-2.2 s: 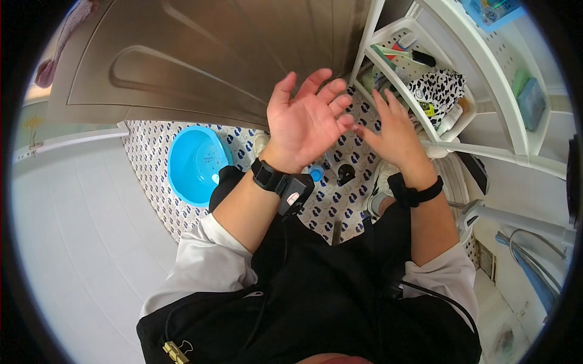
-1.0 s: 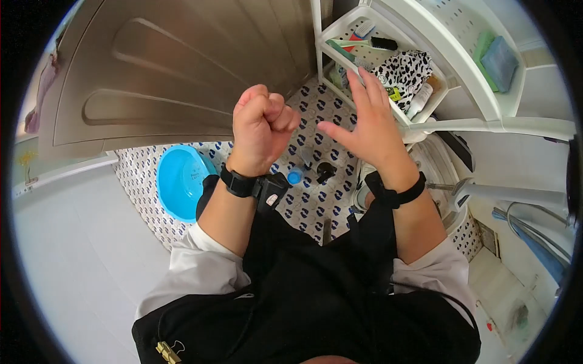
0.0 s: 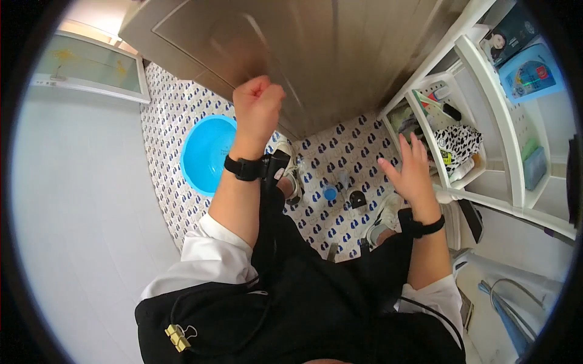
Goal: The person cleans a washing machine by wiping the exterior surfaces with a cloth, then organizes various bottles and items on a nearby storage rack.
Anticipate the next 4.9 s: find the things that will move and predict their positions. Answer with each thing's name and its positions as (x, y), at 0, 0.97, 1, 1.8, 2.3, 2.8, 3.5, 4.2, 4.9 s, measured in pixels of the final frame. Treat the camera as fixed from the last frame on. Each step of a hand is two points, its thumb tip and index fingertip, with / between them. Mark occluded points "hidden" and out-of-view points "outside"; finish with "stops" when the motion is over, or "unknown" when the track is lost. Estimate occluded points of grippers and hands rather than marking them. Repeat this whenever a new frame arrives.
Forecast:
small light-blue bottle with blue cap: (330, 192) (330, 192) (330, 192) (330, 192) (332, 193) (334, 204) (557, 145) (545, 114) (550, 111)
left hand: (276, 89)/(263, 104) (282, 85)/(267, 101) (282, 86)/(266, 102) (290, 98)/(274, 108) (313, 107)/(302, 114) (332, 153)/(336, 144) (387, 167)/(390, 156) (394, 178)/(393, 170) (363, 135)/(361, 130)
right hand: (383, 162)/(404, 137) (374, 173)/(388, 162) (372, 175)/(386, 164) (349, 192)/(351, 178) (332, 203)/(338, 193) (353, 204)/(367, 198) unknown

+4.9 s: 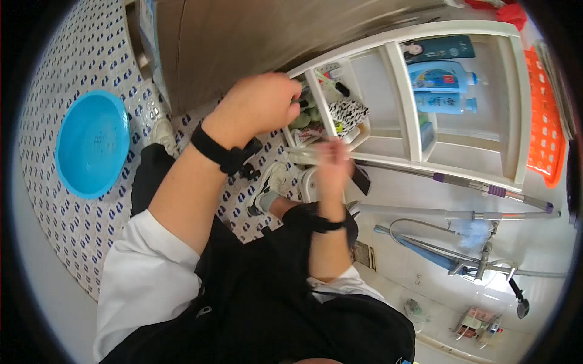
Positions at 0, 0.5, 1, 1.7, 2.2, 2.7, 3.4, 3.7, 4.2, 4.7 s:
pale grey squeeze tube: hidden hidden hidden (336, 123) (424, 119) (430, 60) (429, 54) (423, 50) (430, 57) (425, 55)
left hand: (294, 105)/(289, 100) (265, 87)/(258, 81) (269, 96)/(265, 87) (323, 126)/(345, 92) (354, 134)/(360, 91) (334, 117)/(336, 79) (332, 111)/(335, 82) (334, 111)/(336, 86) (346, 116)/(346, 96) (343, 115)/(342, 98)
right hand: (322, 151)/(330, 143) (254, 156)/(262, 152) (242, 162)/(244, 162) (349, 156)/(355, 158) (424, 134)/(432, 131) (436, 62)/(439, 67) (428, 54)/(431, 58) (425, 46)/(429, 57) (446, 53)/(452, 42) (442, 46)/(457, 41)

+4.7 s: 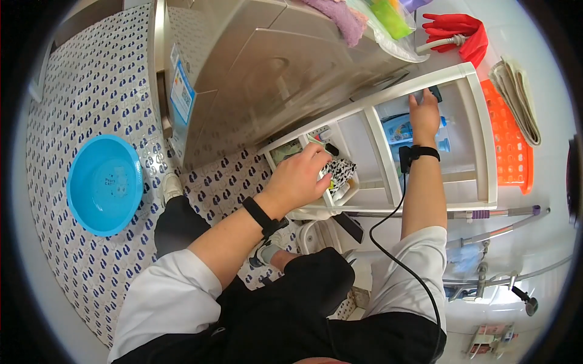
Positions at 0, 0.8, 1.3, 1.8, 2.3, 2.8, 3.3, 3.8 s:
dark pump bottle with white label: hidden hidden (242, 225) (252, 226) (279, 206) (260, 184) (360, 114) (397, 112)
left hand: (328, 175)/(326, 162) (301, 151)/(296, 138) (280, 152)/(274, 144) (297, 179)/(292, 171) (269, 219)/(280, 192) (266, 204)/(264, 190) (368, 139)/(372, 119) (398, 132)/(398, 116)
right hand: (412, 95)/(425, 86) (304, 201)/(307, 195) (255, 234)/(259, 231) (257, 224)/(261, 227) (293, 210)/(289, 204) (284, 196)/(282, 188) (342, 179)/(322, 181) (283, 204)/(280, 206)

